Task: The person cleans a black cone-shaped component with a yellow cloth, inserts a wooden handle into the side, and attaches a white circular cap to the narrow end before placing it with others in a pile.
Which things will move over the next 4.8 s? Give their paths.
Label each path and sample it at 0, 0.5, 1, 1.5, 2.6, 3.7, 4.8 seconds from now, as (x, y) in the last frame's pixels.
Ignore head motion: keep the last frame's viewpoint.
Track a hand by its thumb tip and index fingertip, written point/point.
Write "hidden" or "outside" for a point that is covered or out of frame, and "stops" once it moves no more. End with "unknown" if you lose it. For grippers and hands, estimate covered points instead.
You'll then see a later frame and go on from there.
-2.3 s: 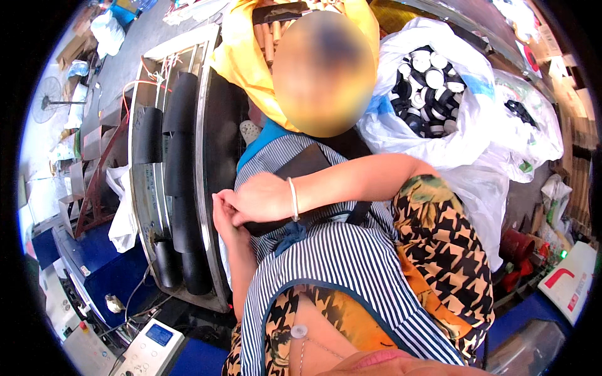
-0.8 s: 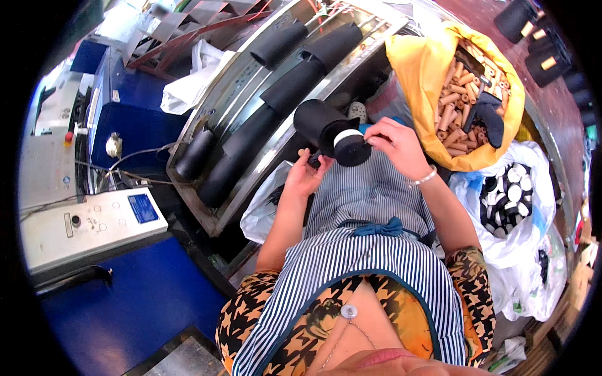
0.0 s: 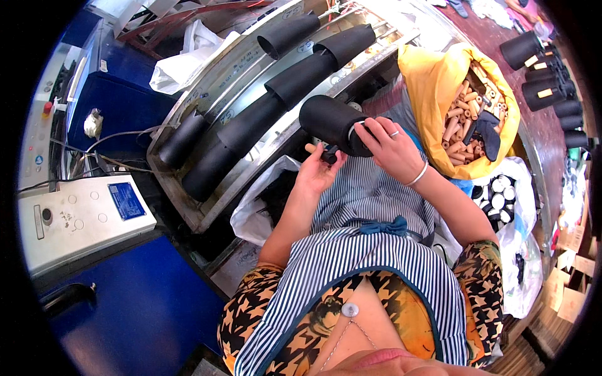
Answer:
black cone-shaped flask shell: (331, 122) (336, 121) (354, 110) (397, 117) (385, 169) (432, 178) (545, 124)
wooden handle: (312, 149) (316, 148) (335, 143) (353, 116) (366, 144) (398, 122) (543, 140)
black and white round cap: (362, 137) (364, 131) (410, 137) hidden hidden hidden (566, 120)
black round base: hidden hidden hidden hidden (420, 255) (478, 192) hidden
left hand: (320, 142)/(335, 143) (323, 141)/(338, 142) (345, 138)/(355, 136) (359, 138)/(358, 126) (351, 159)/(356, 142) (385, 132)/(382, 125) (376, 161)/(377, 149)
right hand: (378, 152)/(359, 125) (366, 154)/(371, 114) (388, 158)/(410, 127) (427, 198)/(422, 197) (420, 253)/(420, 247) (472, 213)/(473, 180) (552, 133)/(545, 135)

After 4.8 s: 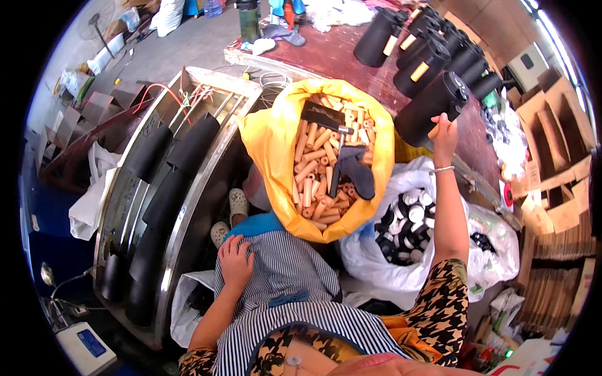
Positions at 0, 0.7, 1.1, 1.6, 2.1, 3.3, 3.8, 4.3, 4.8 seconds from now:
black cone-shaped flask shell: (430, 111) (422, 70) hidden hidden hidden hidden hidden hidden hidden
wooden handle: (435, 131) (424, 72) hidden hidden hidden hidden hidden hidden hidden
black and white round cap: (456, 86) (442, 49) hidden hidden hidden hidden hidden hidden hidden
translucent plastic bag of black bases: (388, 325) (388, 325) (388, 325) (388, 325) (385, 332) (381, 338) (383, 336) stops
left hand: (252, 256)/(247, 245) (264, 247)/(260, 237) (253, 246)/(250, 236) (247, 244)/(246, 235) (240, 242)/(238, 232) stops
right hand: (444, 115)/(437, 122) (407, 126)/(412, 120) (432, 239)/(427, 237) (362, 338)/(364, 335) (347, 370)/(358, 366) (344, 372)/(346, 366) (343, 354)/(342, 351) (327, 349)/(329, 328) (327, 340)/(327, 328)

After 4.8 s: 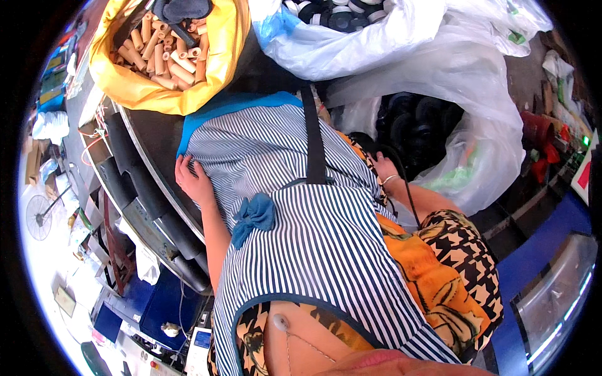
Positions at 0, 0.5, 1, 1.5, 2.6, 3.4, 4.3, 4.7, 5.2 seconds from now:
right hand: (375, 169)/(368, 154) (412, 112)/(411, 106) (374, 166)/(364, 152) (367, 165)/(357, 151) (426, 113)/(417, 98) (326, 117)/(324, 115) (274, 91)/(267, 82) (232, 182)/(221, 187) (236, 189)/(226, 195)

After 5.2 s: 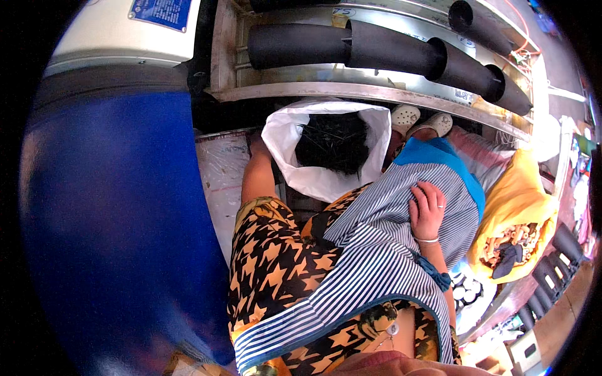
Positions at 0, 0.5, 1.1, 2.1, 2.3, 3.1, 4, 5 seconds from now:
black cone-shaped flask shell: hidden hidden (354, 131) (416, 21) outside (444, 4) stops
black cone-shaped flask shell: hidden hidden outside outside outside outside (386, 55) (345, 64)
yellow and dark gray cloth: (508, 258) (508, 258) (508, 258) (508, 258) (508, 258) (508, 258) (508, 258) (497, 246)
left hand: (276, 136)/(271, 130) (223, 189)/(225, 185) (314, 95)/(326, 98) (329, 25)/(346, 20) outside outside (325, 17)/outside (339, 3)/outside
right hand: (412, 201)/(416, 188) (407, 186)/(410, 170) (370, 176)/(374, 149) (414, 175)/(419, 172) (413, 174)/(417, 172) (413, 175)/(417, 173) (418, 176)/(420, 173) (504, 259)/(509, 263)

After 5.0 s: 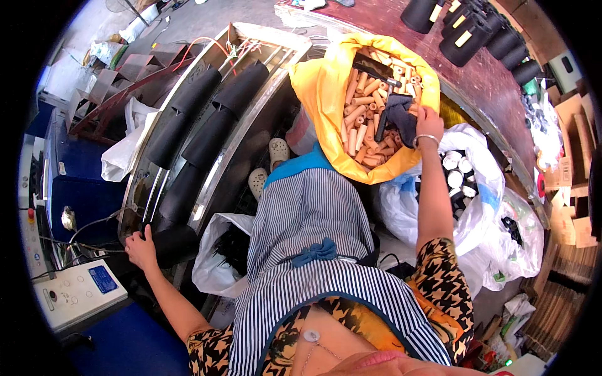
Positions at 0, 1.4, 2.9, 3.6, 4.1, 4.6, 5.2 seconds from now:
black cone-shaped flask shell: (171, 246) (152, 212) (273, 140) (293, 202) (292, 210) (299, 208) (326, 204)
yellow and dark gray cloth: (402, 117) hidden (301, 177) (407, 107) stops
wooden handle: hidden hidden hidden (365, 125) (284, 216) (288, 228) (279, 221)
left hand: (148, 228)/(137, 234) (209, 234)/(197, 236) (237, 178)/(259, 173) (250, 209)/(250, 197) (236, 189)/(257, 195) (251, 203)/(270, 207) (255, 195)/(268, 203)
right hand: (414, 112)/(421, 104) (184, 174)/(184, 144) (305, 201)/(287, 173) (370, 132)/(366, 130) (290, 222)/(284, 207) (289, 240)/(293, 226) (278, 236)/(281, 225)

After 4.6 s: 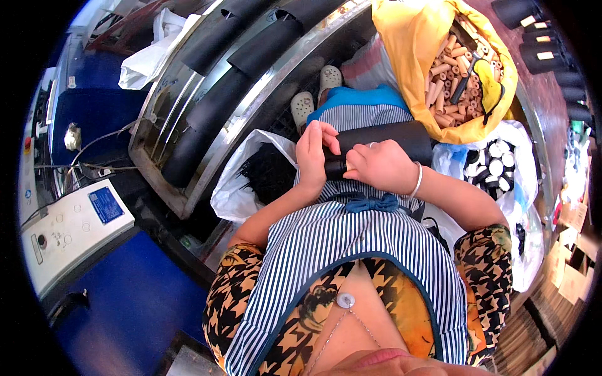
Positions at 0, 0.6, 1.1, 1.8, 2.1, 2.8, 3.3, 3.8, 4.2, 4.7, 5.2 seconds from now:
black cone-shaped flask shell: (378, 146) (389, 149) (380, 147) (306, 78) (287, 90) (289, 91) (292, 92) (293, 92) (296, 84) (314, 60) (371, 149)
wooden handle: (351, 164) (345, 153) (338, 143) (282, 114) (281, 118) (276, 127) (276, 125) (282, 126) (287, 122) (300, 115) (334, 132)
black and white round cap: hidden hidden hidden hidden hidden (320, 103) (314, 101) (322, 94) (329, 88) (384, 106) hidden
left hand: (314, 124)/(333, 134) (320, 116)/(332, 129) (340, 149)/(340, 129) (280, 118)/(291, 118) (278, 119)/(289, 117) (281, 117)/(295, 118) (285, 115)/(300, 115) (292, 112)/(304, 113) (301, 110)/(312, 110) (333, 113)/(322, 103) (325, 137)/(329, 121)
right hand: (349, 178)/(357, 162) (339, 170)/(343, 158) (474, 132)/(471, 130) (480, 197)/(482, 195) (501, 187)/(502, 186) (349, 88)/(345, 74) (336, 116)/(296, 90) (337, 117)/(306, 80) (330, 150)/(336, 85) (389, 108)/(378, 108) (424, 229)/(430, 227)

